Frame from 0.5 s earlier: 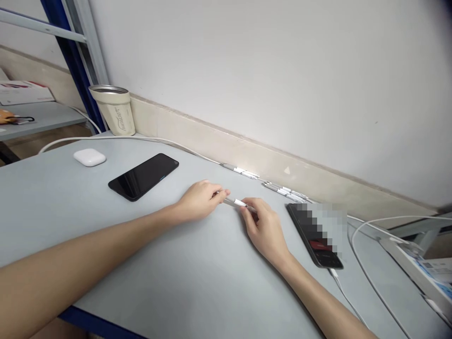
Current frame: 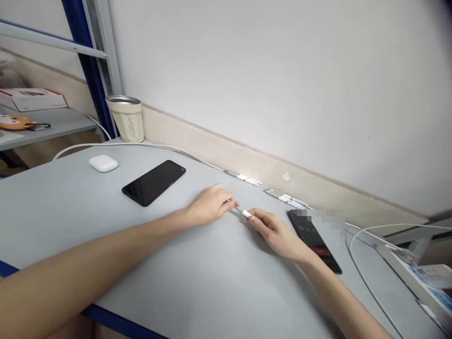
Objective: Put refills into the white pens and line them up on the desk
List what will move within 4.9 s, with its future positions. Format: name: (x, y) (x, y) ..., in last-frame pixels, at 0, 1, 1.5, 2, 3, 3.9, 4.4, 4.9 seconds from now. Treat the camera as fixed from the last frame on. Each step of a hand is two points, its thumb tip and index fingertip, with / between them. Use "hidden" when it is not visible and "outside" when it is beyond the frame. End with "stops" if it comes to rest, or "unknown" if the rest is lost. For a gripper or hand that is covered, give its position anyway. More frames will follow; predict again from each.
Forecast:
white pen with grey grip: (244, 179) (241, 179) (240, 185) (273, 196) (241, 208) (247, 205) (251, 208) (251, 209)
left hand: (236, 202)/(228, 211) (225, 205)/(229, 202) (224, 210)/(228, 207) (225, 210)/(228, 207) (232, 198)/(232, 201) (237, 195)/(233, 199) (240, 202)/(238, 198) (239, 201)/(238, 201)
right hand: (249, 217)/(246, 227) (250, 181)/(248, 179) (241, 189)/(239, 188) (257, 187)/(262, 200) (239, 206)/(236, 210) (244, 203)/(239, 201) (246, 207)/(241, 204) (246, 206)/(241, 204)

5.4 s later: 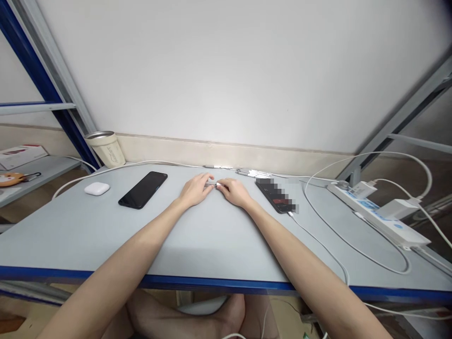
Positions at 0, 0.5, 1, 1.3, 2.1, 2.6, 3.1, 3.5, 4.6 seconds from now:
left hand: (212, 185)/(214, 181) (211, 184)/(214, 182) (215, 185)/(216, 182) (208, 181)/(211, 180) stops

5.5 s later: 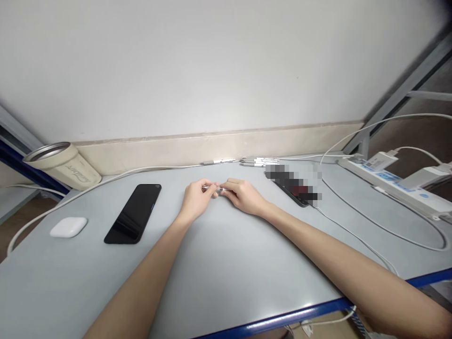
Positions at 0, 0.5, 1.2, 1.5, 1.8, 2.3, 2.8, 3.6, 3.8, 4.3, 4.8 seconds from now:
white pen with grey grip: (220, 190) (218, 187) (219, 188) (219, 187) (219, 184) (229, 170) (227, 172) (221, 187) (221, 187) (219, 188) (234, 168)
left hand: (219, 183)/(216, 191) (216, 184)/(214, 184) (211, 182)/(210, 187) (213, 181)/(211, 186) (214, 186)/(210, 177) (215, 188)/(214, 183) (217, 184)/(215, 186) (218, 187)/(214, 183) (213, 181)/(212, 189) (214, 185)/(213, 194) (215, 185)/(210, 175)
right hand: (223, 191)/(220, 193) (221, 189)/(220, 191) (221, 189)/(219, 189) (222, 188)/(220, 189) (222, 187)/(221, 189) (230, 175)/(230, 182) (229, 176)/(231, 184) (222, 189)/(220, 191) (222, 190)/(220, 190) (223, 190)/(221, 192) (235, 171)/(233, 170)

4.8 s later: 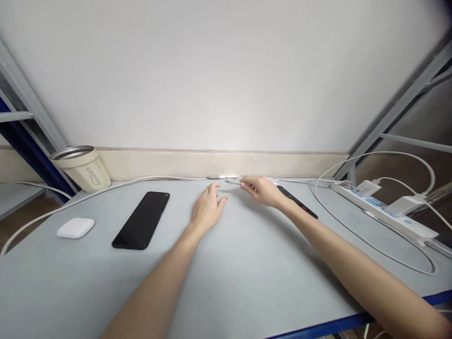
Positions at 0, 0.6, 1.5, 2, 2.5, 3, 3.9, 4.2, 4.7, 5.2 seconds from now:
white pen with grey grip: (242, 183) (257, 176) hidden hidden hidden hidden hidden hidden hidden hidden
white pen with grey grip: (223, 177) (223, 177) (224, 179) (244, 180) (238, 187) (227, 198) stops
left hand: (224, 197)/(220, 188) (223, 200)/(223, 201) (223, 202)/(224, 204) (224, 201)/(226, 204) (224, 198)/(222, 188) (224, 196)/(224, 200) (225, 198)/(224, 204) (225, 197)/(224, 200) (222, 196)/(222, 205) (223, 199)/(223, 194)
right hand: (243, 186)/(240, 185) (254, 173)/(250, 175) (222, 181)/(222, 183) (233, 180)/(245, 192) (231, 189)/(240, 196) (226, 200)/(229, 205) (229, 200)/(232, 204) (230, 200)/(230, 203) (229, 202)/(230, 204) (229, 199)/(228, 201)

